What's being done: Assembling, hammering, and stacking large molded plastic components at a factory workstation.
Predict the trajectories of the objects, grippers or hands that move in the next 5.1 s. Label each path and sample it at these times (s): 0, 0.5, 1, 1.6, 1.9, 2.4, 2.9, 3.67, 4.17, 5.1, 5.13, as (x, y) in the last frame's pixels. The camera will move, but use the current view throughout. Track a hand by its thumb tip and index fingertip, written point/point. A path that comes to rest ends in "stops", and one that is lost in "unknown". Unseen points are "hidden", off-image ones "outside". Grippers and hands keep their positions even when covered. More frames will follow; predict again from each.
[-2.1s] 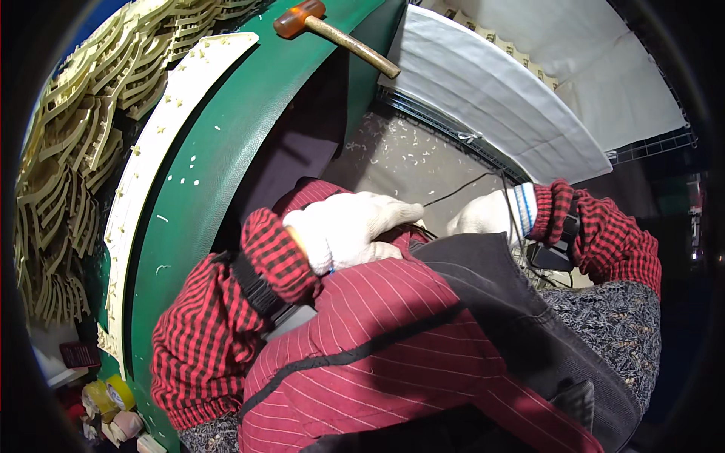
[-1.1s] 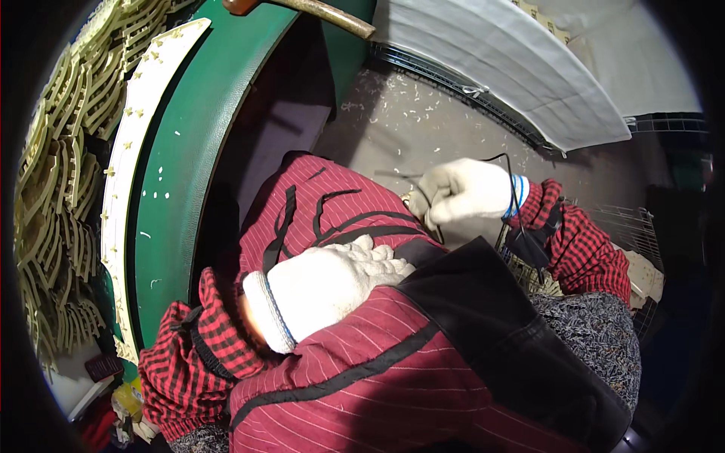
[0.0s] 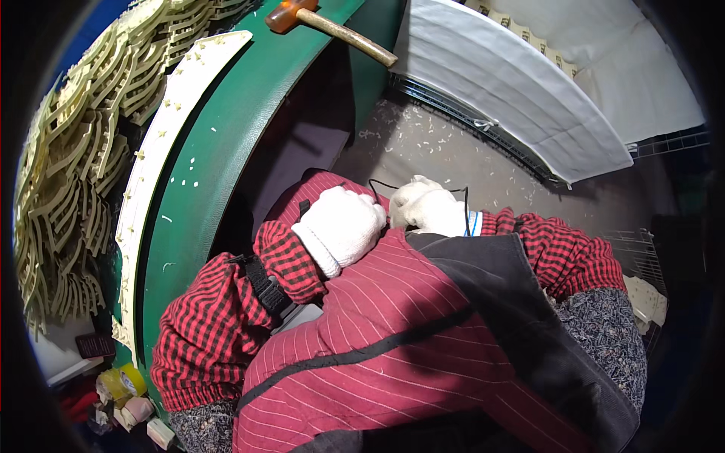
wide cream plastic panel: hidden hidden hidden outside outside hidden (163, 80) (173, 158) (164, 186) (163, 233) (169, 233)
left hand: (369, 227)/(364, 222) (375, 234)/(374, 221) (238, 231)/(237, 207) (195, 282)/(184, 274) (190, 281)/(181, 274) (184, 225)/(162, 210) (220, 258)/(207, 235) (146, 356)/(146, 357) (152, 366)/(150, 363) stops
right hand: (400, 237)/(399, 226) (413, 215)/(413, 206) (498, 68)/(497, 58) outside outside outside outside/(170, 16) (256, 61)/(257, 59) (265, 60)/(258, 56) (279, 12)/(256, 34) (275, 18)/(261, 36)

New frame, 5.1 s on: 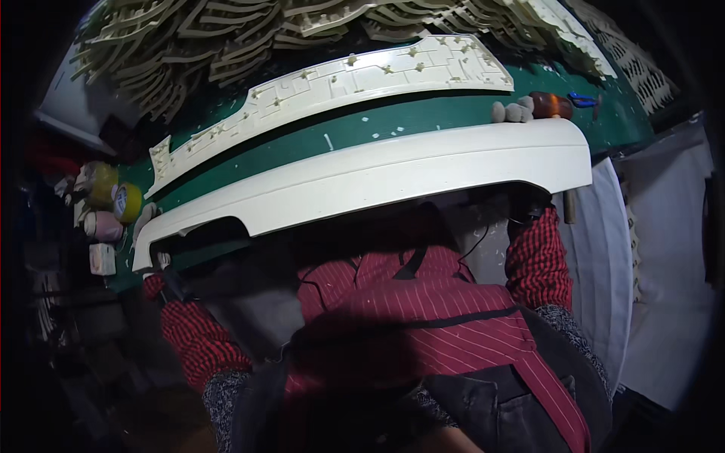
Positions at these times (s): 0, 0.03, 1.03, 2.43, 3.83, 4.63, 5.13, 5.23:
orange mallet with wooden handle: (554, 113) (554, 113) (554, 113) (554, 113) (554, 113) (554, 113) (577, 186) (549, 191)
wide cream plastic panel: (362, 178) (362, 180) (388, 132) (388, 132) (304, 171) (399, 143) stops
narrow cream plastic bracket strip: hidden hidden hidden hidden (307, 203) (403, 175) (401, 167) (405, 168)
left hand: (147, 210)/(150, 201) (148, 209)/(152, 201) (91, 117)/(73, 106) unknown
right hand: (561, 121)/(536, 114) (553, 118)/(535, 118) (402, 216)/(391, 207) (498, 127)/(530, 76) (395, 180)/(380, 159) (487, 155)/(502, 127) (548, 194)/(547, 192) (538, 202)/(540, 195)

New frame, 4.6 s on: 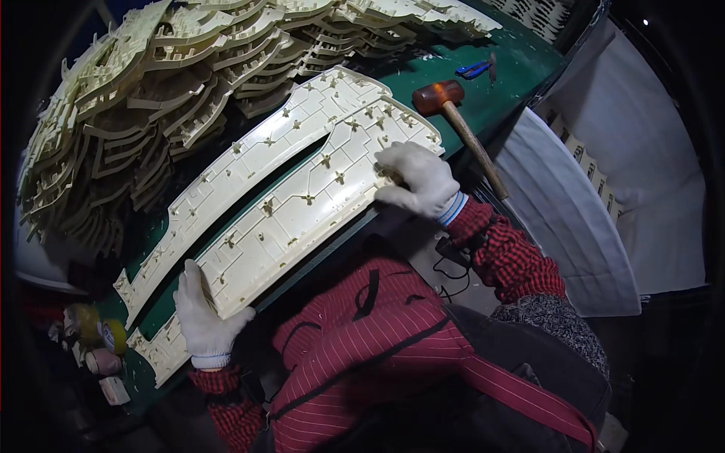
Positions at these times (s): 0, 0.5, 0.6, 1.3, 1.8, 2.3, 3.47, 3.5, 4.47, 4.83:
orange mallet with wooden handle: (459, 127) (494, 157) (467, 177) (477, 181) (320, 264) (258, 299) (450, 130) stops
wide cream plastic panel: (297, 213) (298, 203) (301, 204) (294, 205) (279, 212) (289, 217) (295, 225) (292, 222) (236, 163) (236, 163)
narrow cream plastic bracket strip: (314, 239) (318, 224) (321, 223) (313, 223) (300, 229) (313, 227) (312, 245) (309, 241) (242, 186) (242, 186)
left hand: (244, 313)/(188, 263) (257, 296)/(200, 245) (263, 290)/(207, 239) (274, 280)/(221, 232) (248, 280)/(214, 250) (195, 300)/(184, 286) (210, 339)/(192, 319) (205, 336)/(187, 315) (261, 296)/(223, 277) (318, 247)/(274, 196)
right hand: (386, 180)/(392, 144) (471, 180)/(472, 177) (463, 194)/(465, 184) (419, 225)/(410, 195) (356, 286)/(342, 254) (311, 299)/(292, 273) (379, 184)/(367, 162) (378, 181)/(367, 158) (462, 6)/outside (459, 138)/(475, 98)

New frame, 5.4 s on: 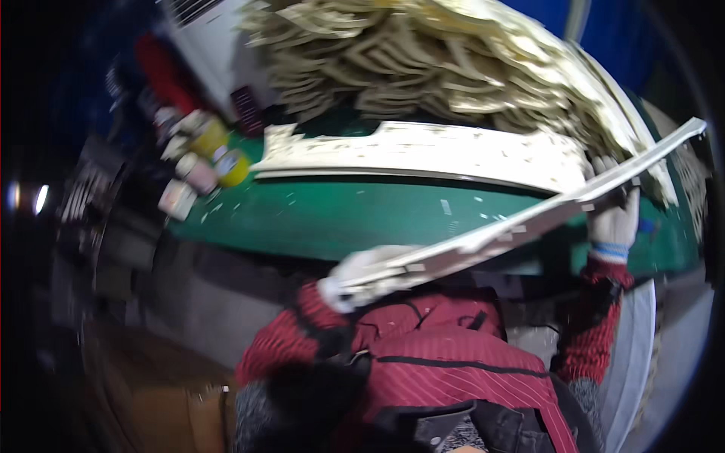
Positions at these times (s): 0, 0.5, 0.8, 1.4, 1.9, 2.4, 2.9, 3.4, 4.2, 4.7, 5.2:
wide cream plastic panel: (521, 226) (451, 210) (451, 200) (434, 205) (427, 258) (455, 241) (444, 235) (457, 237) (452, 238) (426, 228) (426, 228)
narrow cream plastic bracket strip: hidden hidden hidden hidden hidden hidden hidden outside outside outside (439, 250)
left hand: (398, 249)/(419, 245) (235, 211)/(232, 203) (249, 200)/(245, 192) (263, 207)/(257, 200) (225, 210)/(232, 201) (230, 206)/(235, 192) (279, 45)/(260, 28) outside outside (190, 110)/(190, 67) (263, 315)/(253, 290)
right hand: (633, 182)/(614, 158) (577, 222)/(573, 214) (578, 219)/(577, 215) (594, 225)/(588, 213) (617, 223)/(599, 221) (601, 213)/(599, 225) (579, 247)/(563, 258) (576, 248)/(559, 264) (576, 250)/(561, 265) (621, 238)/(644, 209) (603, 228)/(609, 199)

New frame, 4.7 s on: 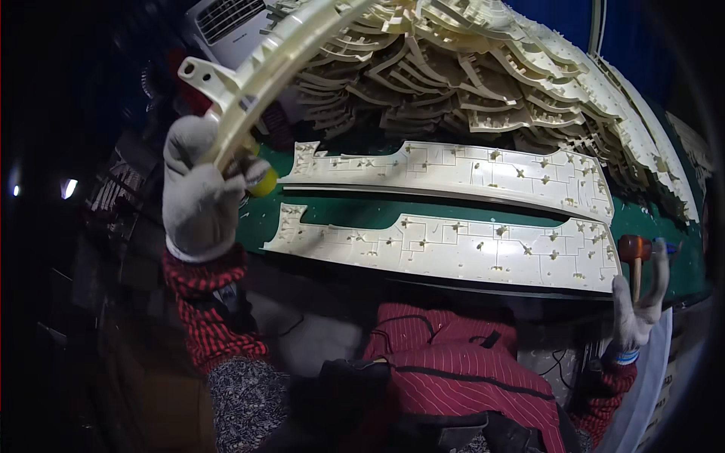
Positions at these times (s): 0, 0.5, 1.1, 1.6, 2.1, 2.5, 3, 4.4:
orange mallet with wooden handle: (636, 272) (636, 272) (636, 272) (636, 272) (636, 272) (636, 272) (632, 289) (512, 305)
wide cream plastic panel: (453, 247) (453, 247) (453, 247) (443, 250) (445, 242) (454, 246) (488, 241) (496, 239)
narrow cream plastic bracket strip: (278, 62) (441, 281) (425, 281) (428, 276) (435, 269) (447, 271) (490, 269) (491, 268)
left hand: (215, 178)/(208, 137) (288, 322)/(280, 300) (362, 290)/(352, 259) (365, 280)/(356, 253) (421, 280)/(406, 206) (427, 281)/(414, 205) (406, 275)/(400, 205) (449, 273)/(453, 208)
right hand: (630, 276)/(659, 247) (613, 265)/(621, 237) (568, 285)/(566, 263) (513, 294)/(520, 267) (511, 284)/(517, 257) (563, 291)/(582, 261) (621, 300)/(629, 303) (512, 331)/(529, 310)

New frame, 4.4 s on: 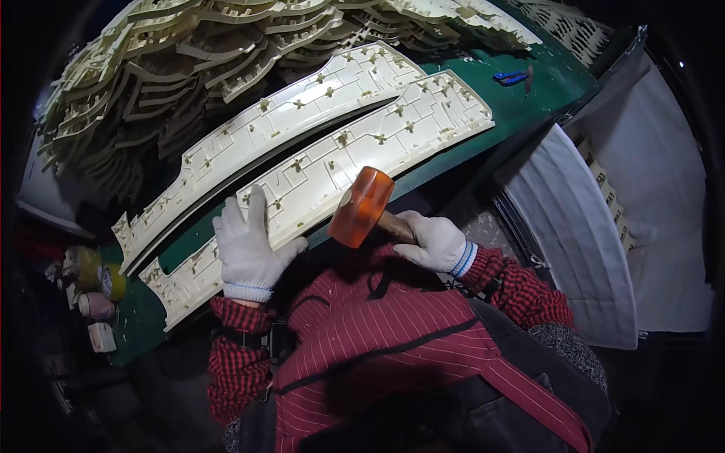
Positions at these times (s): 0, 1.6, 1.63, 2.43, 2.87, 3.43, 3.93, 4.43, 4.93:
orange mallet with wooden handle: (383, 220) (259, 280) (264, 279) (499, 110) (520, 135) stops
wide cream plastic panel: (323, 176) (315, 183) (317, 185) (318, 193) (308, 194) (269, 122) (255, 124) stops
narrow cream plastic bracket strip: (331, 205) (322, 209) (325, 212) (331, 220) (317, 222) (281, 154) (252, 167) stops
wide cream plastic panel: hidden hidden hidden hidden hidden hidden outside (325, 11) (367, 174)
left hand: (294, 239)/(253, 181) (197, 266)/(192, 250) (197, 265)/(192, 250) (183, 287)/(177, 271) (241, 288)/(222, 259) (193, 240)/(174, 217) (282, 263)/(245, 237) (302, 271)/(268, 238) (229, 331)/(217, 308)
right hand: (396, 244)/(399, 215) (288, 289)/(272, 265) (290, 286)/(274, 262) (495, 122)/(506, 104) (415, 170)/(413, 136) (389, 125)/(385, 96) outside (411, 167)/(384, 142) (498, 108)/(472, 90)

